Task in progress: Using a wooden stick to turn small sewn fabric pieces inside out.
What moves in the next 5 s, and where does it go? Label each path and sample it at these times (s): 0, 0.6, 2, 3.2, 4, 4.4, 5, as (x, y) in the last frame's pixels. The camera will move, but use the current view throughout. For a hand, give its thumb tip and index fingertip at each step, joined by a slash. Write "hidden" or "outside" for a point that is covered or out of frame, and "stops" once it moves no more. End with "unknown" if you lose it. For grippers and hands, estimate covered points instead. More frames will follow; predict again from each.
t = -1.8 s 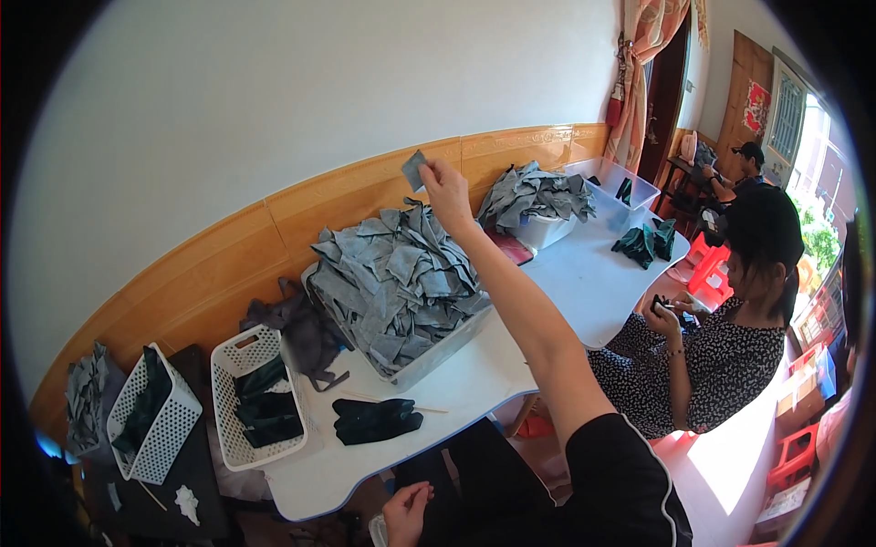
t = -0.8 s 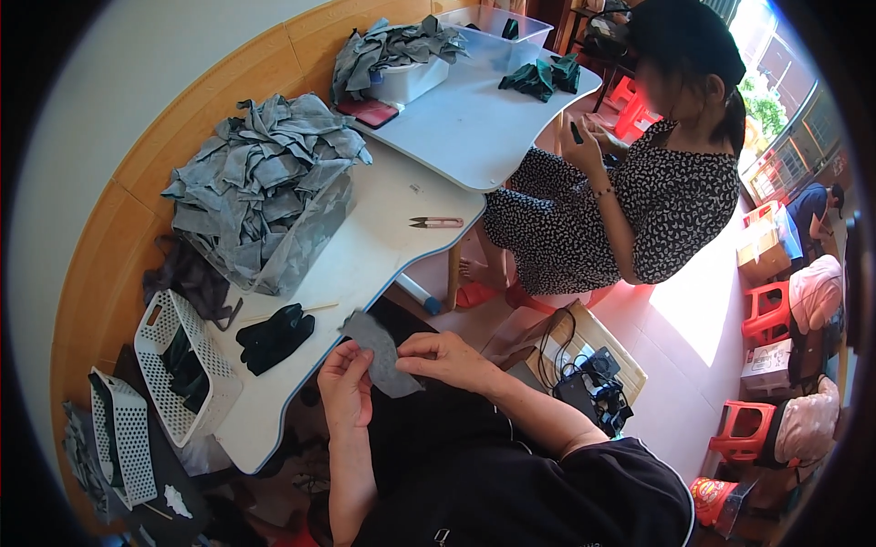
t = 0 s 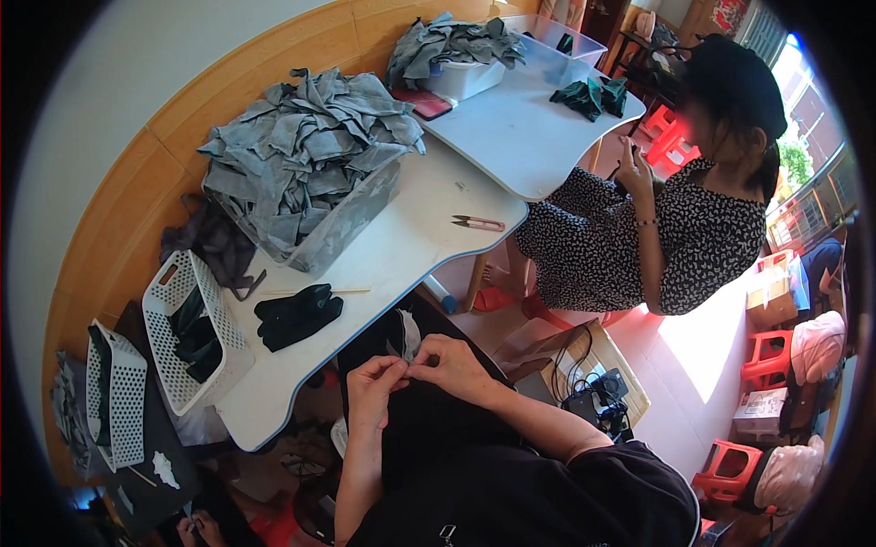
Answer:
grey and dark green sewn fabric piece: (408, 339) (387, 355) (375, 368) (339, 391) (377, 372) (360, 363) (371, 359)
left hand: (397, 378)/(398, 374) (379, 375)/(386, 373) (386, 397)/(387, 391) (320, 404)/(316, 397) (367, 413)/(364, 403) (364, 404)/(363, 399) (374, 398)/(375, 398)
right hand: (407, 380)/(419, 378) (406, 384)/(400, 374) (385, 389)/(372, 376) (376, 404)/(356, 390) (371, 376)/(352, 357) (375, 373)/(376, 366) (381, 393)/(379, 370)

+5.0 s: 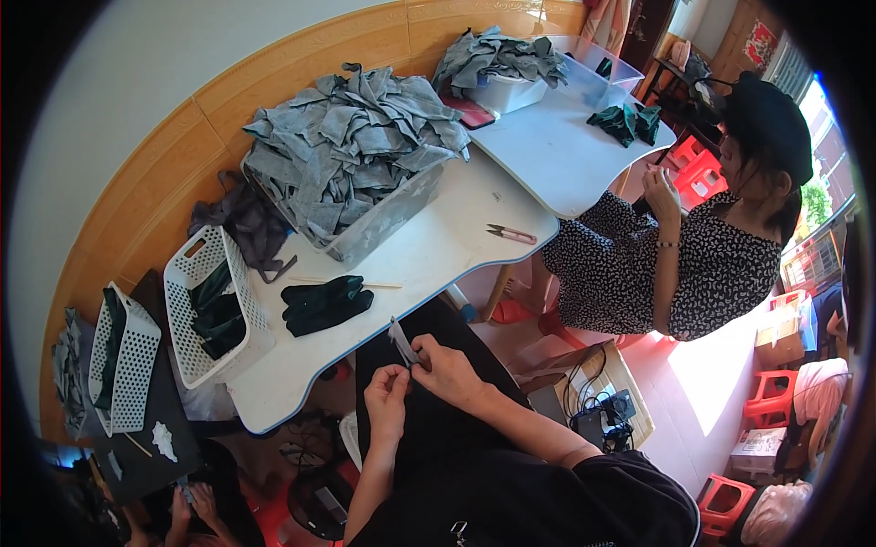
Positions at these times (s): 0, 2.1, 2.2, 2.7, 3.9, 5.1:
grey and dark green sewn fabric piece: (404, 347) (414, 334) (414, 335) (413, 359) (428, 352) (457, 388)
left hand: (401, 387)/(402, 386) (410, 363)/(409, 359) (404, 356)/(404, 354) (400, 353)/(402, 354) (520, 314)/(525, 303) (588, 364)/(592, 354)
right hand: (410, 381)/(412, 359) (417, 356)/(417, 344) (416, 354)/(416, 343) (414, 373)/(413, 380) (437, 353)/(453, 375) (493, 408)/(460, 398)

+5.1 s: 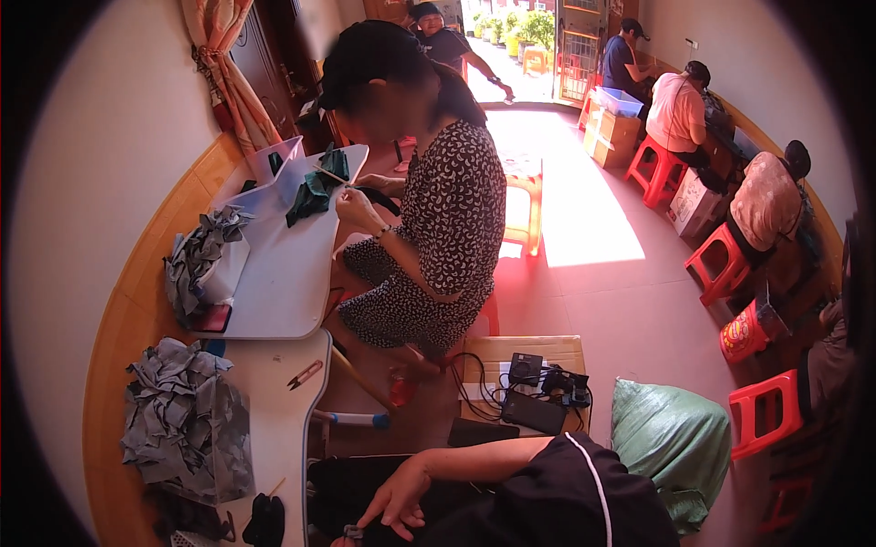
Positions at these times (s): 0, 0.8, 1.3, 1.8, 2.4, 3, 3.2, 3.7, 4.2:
grey and dark green sewn fabric piece: (352, 533) (255, 536) stops
grey and dark green sewn fabric piece: hidden hidden hidden (94, 412) (188, 546) outside outside outside outside
grey sewn fabric piece: hidden hidden hidden (125, 387) (230, 517) (288, 540) (257, 515) (215, 481) (215, 481)
left hand: (391, 453)/(390, 442) outside outside outside outside outside outside outside outside
right hand: (375, 531)/(359, 538) (274, 527)/(267, 519) (141, 398)/(139, 395) (94, 418)/(94, 419) (173, 537)/(174, 534) outside (221, 546)/(208, 537) outside outside

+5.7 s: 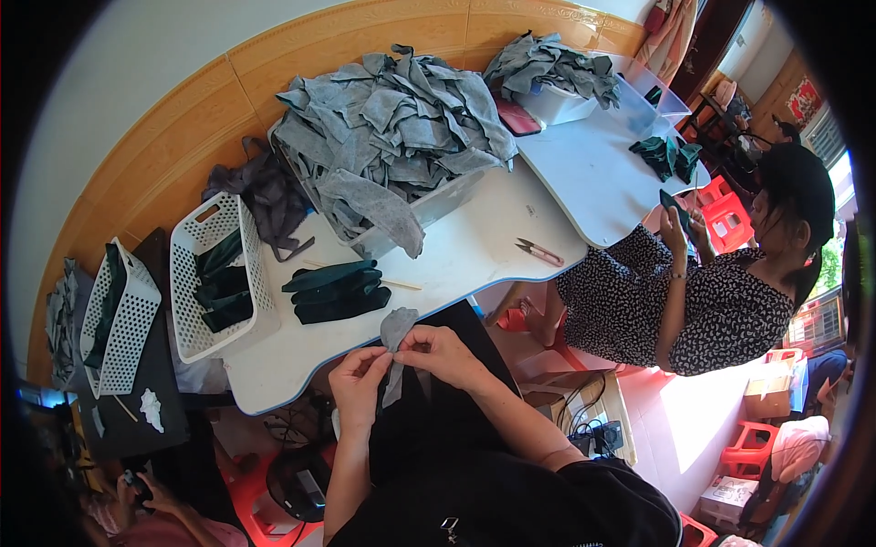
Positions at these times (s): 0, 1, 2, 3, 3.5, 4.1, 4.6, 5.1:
grey and dark green sewn fabric piece: (397, 345) (397, 363) (399, 376) (387, 362) (384, 362) (376, 397) (371, 407) (377, 405)
left hand: (377, 369)/(378, 365) (380, 376)/(384, 373) (385, 370)/(393, 372) (383, 379)/(379, 370) (374, 381)/(369, 369) (376, 400)/(380, 393) (373, 414)/(370, 396) (365, 406)/(367, 394)
right hand: (394, 370)/(398, 369) (393, 369)/(387, 364) (399, 374)/(391, 363) (390, 374)/(381, 360) (385, 377)/(383, 365) (384, 403)/(387, 407) (378, 414)/(382, 424) (385, 393)/(367, 418)

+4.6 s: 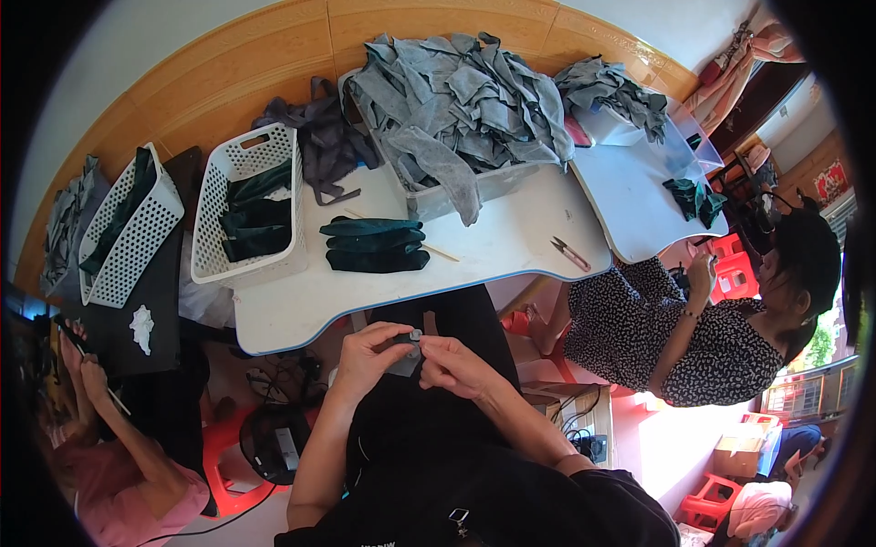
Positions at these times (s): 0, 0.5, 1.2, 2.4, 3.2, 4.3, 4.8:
grey and dark green sewn fabric piece: (408, 353) (409, 355) (436, 388) (446, 371) (445, 375) (474, 383) (445, 393)
left hand: (406, 362)/(408, 342) (394, 356)/(397, 344) (421, 397)/(424, 389) (428, 373)/(432, 370) (427, 381)/(430, 379) (414, 379)/(415, 373) (412, 383)/(408, 399)
right hand: (417, 360)/(418, 372) (424, 342)/(398, 366) (451, 388)/(442, 404) (471, 364)/(466, 382) (467, 367)/(453, 386) (495, 379)/(485, 396) (477, 383)/(448, 400)

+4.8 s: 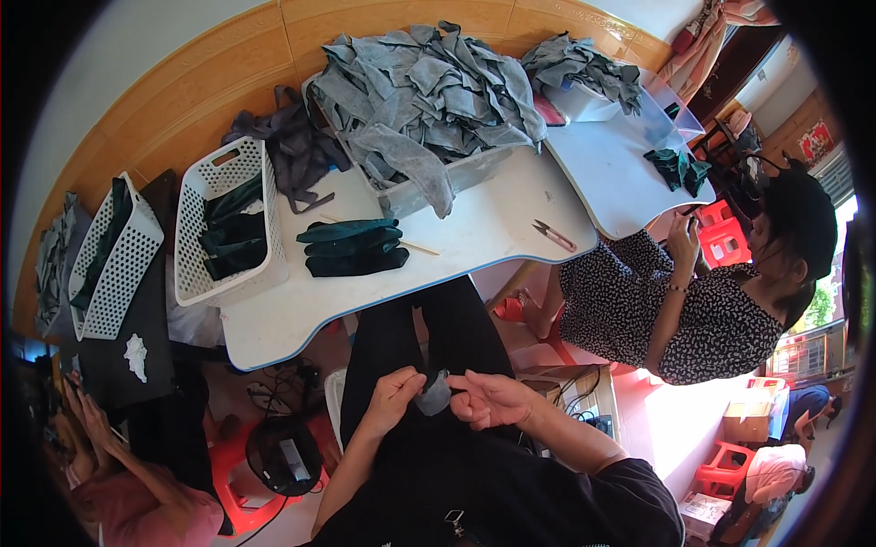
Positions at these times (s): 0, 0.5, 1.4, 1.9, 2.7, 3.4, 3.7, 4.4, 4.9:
grey and dark green sewn fabric piece: (434, 394) (396, 360) (393, 343) (386, 338) (385, 331) (401, 325) (404, 329) (401, 342) (388, 344)
left hand: (400, 386)/(398, 403) (348, 367)/(355, 387) (383, 375)/(383, 370) (387, 379)/(387, 367) (384, 359)/(389, 356) (395, 357)/(397, 355) (393, 359)/(394, 357) (386, 370)/(389, 372) (393, 373)/(399, 374)
right hand: (465, 381)/(437, 401) (420, 383)/(412, 383) (398, 356)/(395, 351) (396, 372)/(393, 356) (394, 359)/(394, 344) (405, 354)/(405, 342) (402, 359)/(405, 348) (402, 371)/(401, 359) (398, 369)/(398, 358)

